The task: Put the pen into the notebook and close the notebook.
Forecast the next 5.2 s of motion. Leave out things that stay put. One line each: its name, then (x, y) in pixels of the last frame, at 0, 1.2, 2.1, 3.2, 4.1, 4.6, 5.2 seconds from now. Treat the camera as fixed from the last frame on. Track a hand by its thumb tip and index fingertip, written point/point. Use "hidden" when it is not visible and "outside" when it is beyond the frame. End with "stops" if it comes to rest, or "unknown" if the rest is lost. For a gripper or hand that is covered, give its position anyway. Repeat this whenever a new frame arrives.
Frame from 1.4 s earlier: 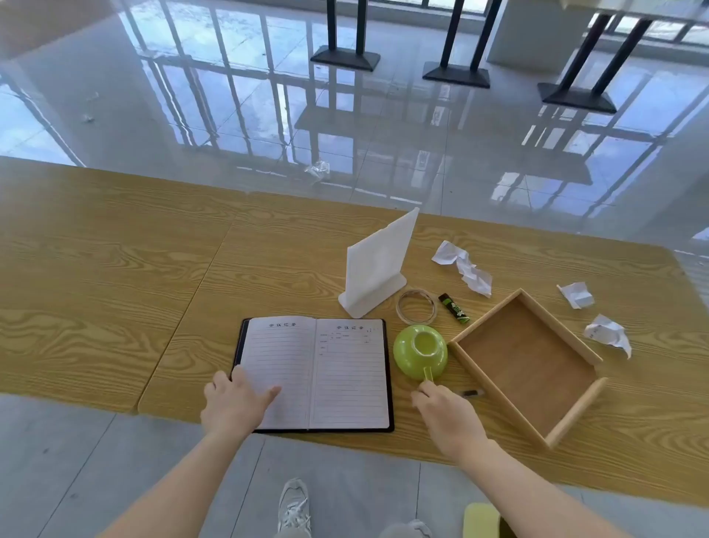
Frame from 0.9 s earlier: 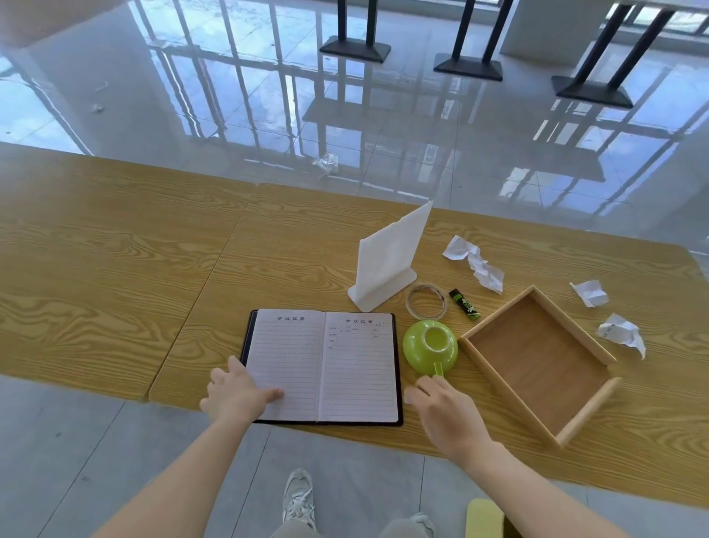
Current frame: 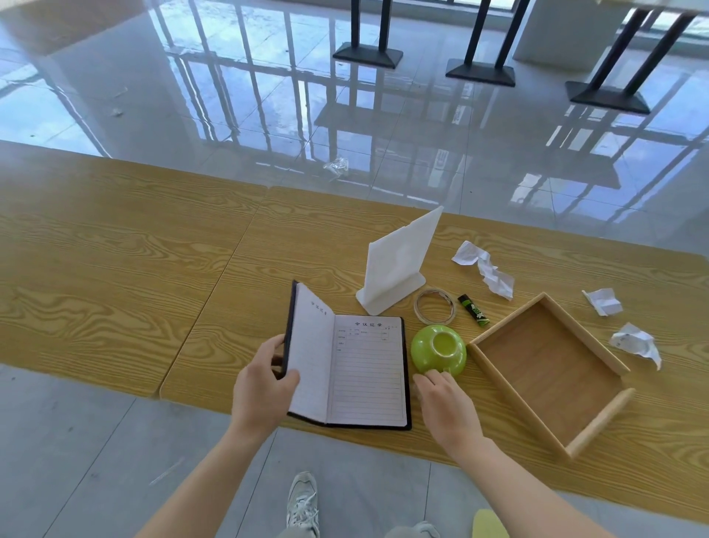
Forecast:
black notebook: (343, 366) (370, 364) (370, 368) (366, 364) (350, 360) (360, 373) (362, 374)
pen: hidden hidden (429, 401) (412, 400) hidden hidden hidden
left hand: (294, 371)/(285, 335) (412, 403)/(400, 378) (373, 437)/(366, 382) (331, 401)/(336, 383) (316, 403)/(319, 372) (350, 458)/(359, 411) (347, 385)/(326, 364)
right hand: (428, 393)/(416, 384) (421, 384)/(412, 399) (440, 411)/(439, 403) (411, 400)/(409, 389) (361, 386)/(348, 365) (410, 370)/(404, 402) (385, 398)/(396, 386)

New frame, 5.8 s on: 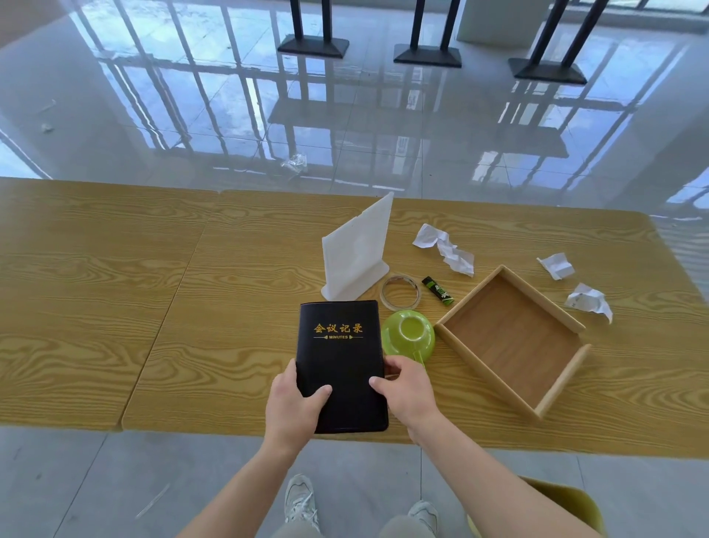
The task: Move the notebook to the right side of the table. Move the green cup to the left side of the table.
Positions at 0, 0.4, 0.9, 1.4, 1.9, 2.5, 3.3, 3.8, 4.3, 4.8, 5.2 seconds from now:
black notebook: (342, 366) (395, 357) (498, 344) (600, 345) (662, 354) (652, 334) (646, 305) (651, 301) (663, 301) stops
left hand: (329, 385)/(318, 367) (392, 378)/(372, 351) (509, 360)/(499, 325) (602, 341)/(601, 317) (680, 355)/(668, 334) (688, 383)/(704, 342) (683, 347)/(690, 309) (691, 331)/(688, 298) (644, 305)/(642, 269) (533, 296)/(521, 254) (439, 323)/(421, 286)
right hand: (372, 380)/(370, 367) (434, 373)/(440, 357) (549, 368)/(553, 351) (652, 369)/(656, 355) outside (708, 368)/outside (701, 332)/outside outside (683, 305)/(699, 283) (555, 283)/(557, 258) (455, 307)/(452, 282)

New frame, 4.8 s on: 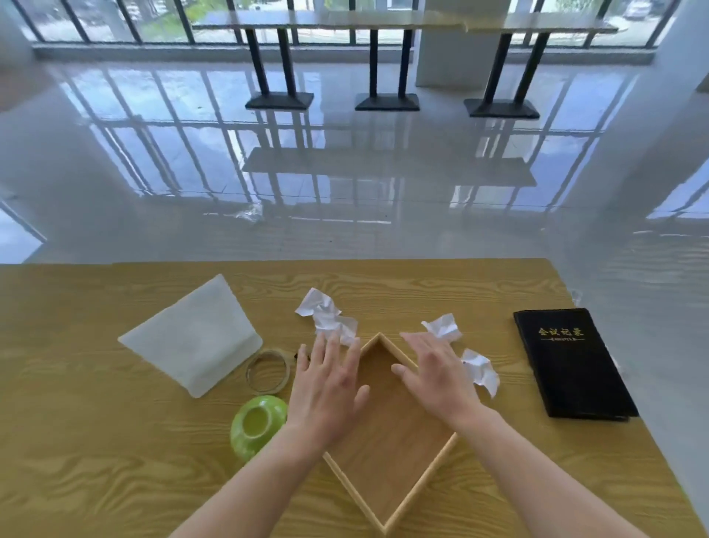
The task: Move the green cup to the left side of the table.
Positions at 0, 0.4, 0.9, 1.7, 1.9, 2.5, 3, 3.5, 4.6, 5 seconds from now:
green cup: (259, 427) (259, 427) (264, 427) (234, 423) (233, 428) (227, 441) (218, 444) (119, 445) (12, 410) outside
left hand: (368, 382)/(356, 334) (258, 424)/(246, 378) (271, 464)/(237, 403) (203, 435)/(230, 426) (189, 431)/(226, 442) (174, 465)/(179, 467) (175, 479)/(178, 484) (80, 497)/(82, 508) outside/(2, 452) outside
right hand: (394, 364)/(403, 332) (280, 401)/(285, 369) (280, 424)/(266, 410) (224, 409)/(234, 384) (227, 396)/(221, 385) (231, 402)/(223, 397) (251, 406)/(239, 404) (170, 461)/(181, 421) (109, 464)/(122, 431) (112, 465)/(122, 430)

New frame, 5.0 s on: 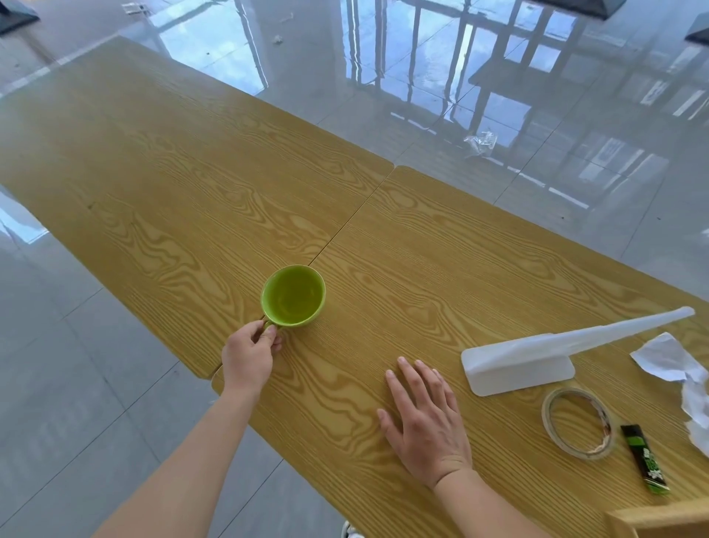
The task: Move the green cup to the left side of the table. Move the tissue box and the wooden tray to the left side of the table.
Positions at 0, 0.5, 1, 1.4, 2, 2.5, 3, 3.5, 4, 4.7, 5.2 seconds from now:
white sign stand: (545, 351) (545, 351) (545, 351) (545, 351) (545, 351) (545, 351) (545, 350) (542, 375) (538, 373) (509, 362) (447, 321)
wooden tray: (667, 525) (667, 525) (667, 525) (667, 525) (667, 525) (667, 525) outside (612, 523) (594, 513) (575, 483) (529, 420)
roll of tape: (578, 422) (578, 422) (578, 422) (578, 422) (578, 422) (578, 422) (578, 422) (578, 422) (578, 422) (548, 394) (490, 343)
black and green battery pack: (645, 458) (645, 458) (645, 458) (645, 458) (645, 458) (645, 458) (645, 458) (662, 462) (693, 481) (634, 433) (552, 363)
left hand: (272, 327)/(279, 326) (280, 325)/(283, 325) (278, 327)/(284, 331) (281, 336)/(265, 319) (346, 395)/(345, 369) (510, 388)/(496, 322) (520, 373)/(515, 379) (510, 413)/(504, 428) (511, 412)/(512, 437) (493, 409)/(494, 434) (438, 364)/(433, 381)
right hand: (384, 411)/(393, 374) (383, 411)/(393, 374) (383, 411)/(392, 375) (382, 410)/(392, 375) (413, 428)/(414, 392) outside/(668, 537) outside outside outside outside (697, 515)/(701, 525)

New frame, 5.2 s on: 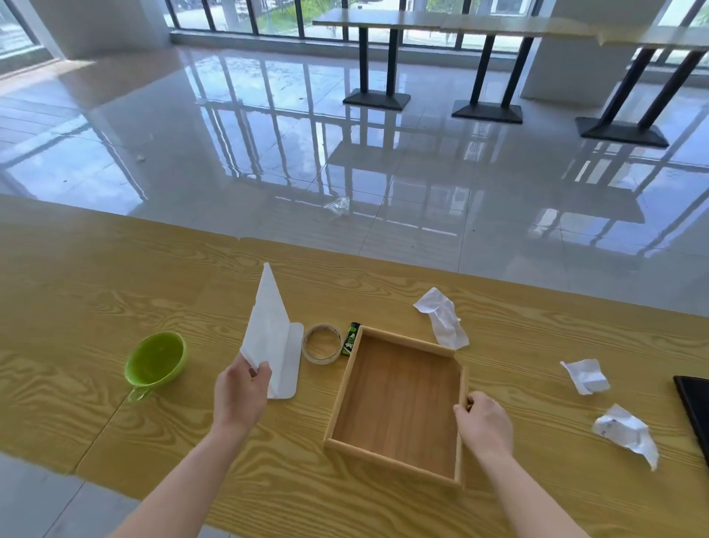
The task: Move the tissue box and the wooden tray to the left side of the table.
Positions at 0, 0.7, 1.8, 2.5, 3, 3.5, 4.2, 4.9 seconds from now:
white sign stand: (270, 334) (247, 296) (237, 266) (235, 265) (235, 266) (233, 262) (235, 246) (234, 241)
wooden tray: (399, 403) (363, 373) (330, 338) stops
roll of tape: (322, 344) (290, 303) (280, 265) stops
black and green battery pack: (350, 338) (313, 299) (303, 269) stops
left hand: (263, 364)/(260, 377) (237, 318)/(235, 314) (224, 284)/(224, 277) (222, 281)/(220, 276) (209, 277)/(206, 266) (192, 257)/(195, 248) (187, 251)/(193, 229) (191, 245)/(193, 219)
right hand: (459, 402)/(465, 409) (399, 371)/(403, 376) (353, 339)/(366, 343) (357, 328)/(368, 331) (242, 211)/(254, 207) (219, 212)/(224, 204) (218, 202)/(227, 197) (215, 190)/(224, 187)

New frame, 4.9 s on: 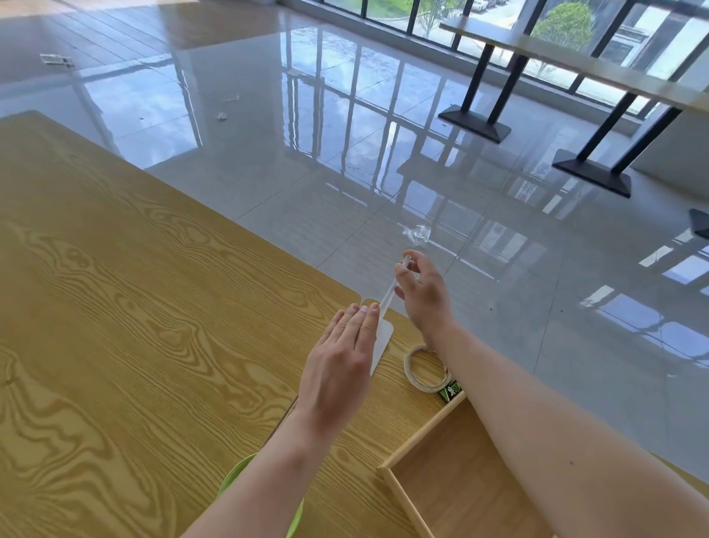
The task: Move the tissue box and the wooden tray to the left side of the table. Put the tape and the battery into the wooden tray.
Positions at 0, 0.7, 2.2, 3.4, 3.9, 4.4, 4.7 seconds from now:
wooden tray: (463, 483) (463, 483) (485, 488) (480, 478) (479, 472) stops
black and green battery pack: (450, 392) (450, 392) (450, 392) (446, 373) (456, 376) (476, 414) (476, 405)
left hand: (353, 343)/(368, 307) (363, 339)/(376, 303) (426, 472)/(425, 484) (440, 389)/(451, 351) (463, 398)/(457, 348) (465, 421)/(488, 388) (448, 401)/(450, 384)
right hand: (398, 263)/(401, 253) (404, 258)/(406, 248) (570, 522)/(587, 511) (571, 489)/(583, 469) stops

